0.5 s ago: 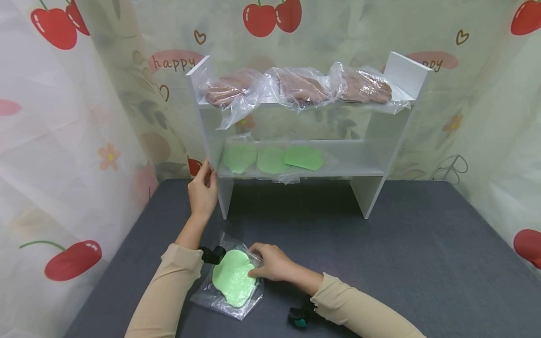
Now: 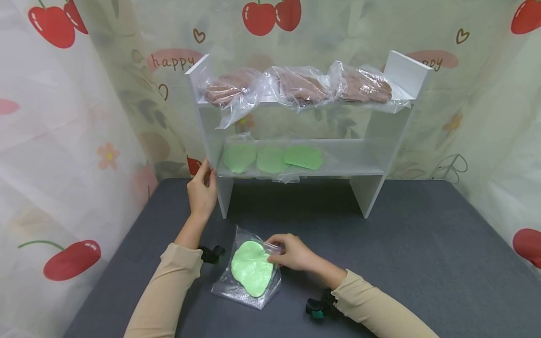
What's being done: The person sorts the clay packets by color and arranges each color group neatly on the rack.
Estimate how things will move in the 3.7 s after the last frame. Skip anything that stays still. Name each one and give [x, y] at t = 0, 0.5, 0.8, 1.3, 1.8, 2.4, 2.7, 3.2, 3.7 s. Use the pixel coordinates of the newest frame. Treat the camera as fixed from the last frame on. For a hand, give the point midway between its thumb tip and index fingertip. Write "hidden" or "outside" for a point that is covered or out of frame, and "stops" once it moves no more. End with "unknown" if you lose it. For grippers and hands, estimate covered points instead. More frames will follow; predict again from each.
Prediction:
green clay packet in clear plastic: [251, 269] [265, 257] [270, 248] [280, 231] [292, 215] [313, 184] [326, 171] [345, 157] [347, 154]
right hand: [266, 251] [280, 239] [286, 231] [300, 216] [314, 202] [337, 179] [348, 171] [362, 161] [363, 158]

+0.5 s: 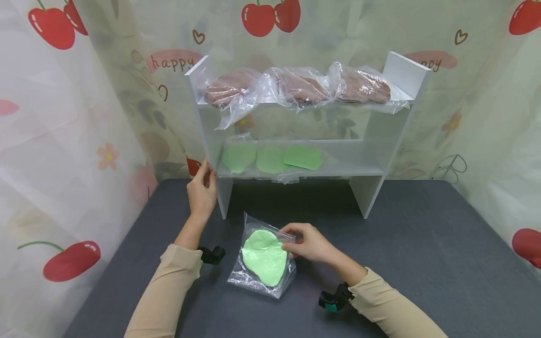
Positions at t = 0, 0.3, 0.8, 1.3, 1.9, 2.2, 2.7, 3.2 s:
green clay packet in clear plastic: [265, 257] [270, 249] [280, 231] [291, 215] [312, 184] [326, 171] [345, 157] [346, 154]
right hand: [279, 240] [286, 232] [300, 217] [313, 202] [336, 179] [347, 172] [362, 162] [362, 158]

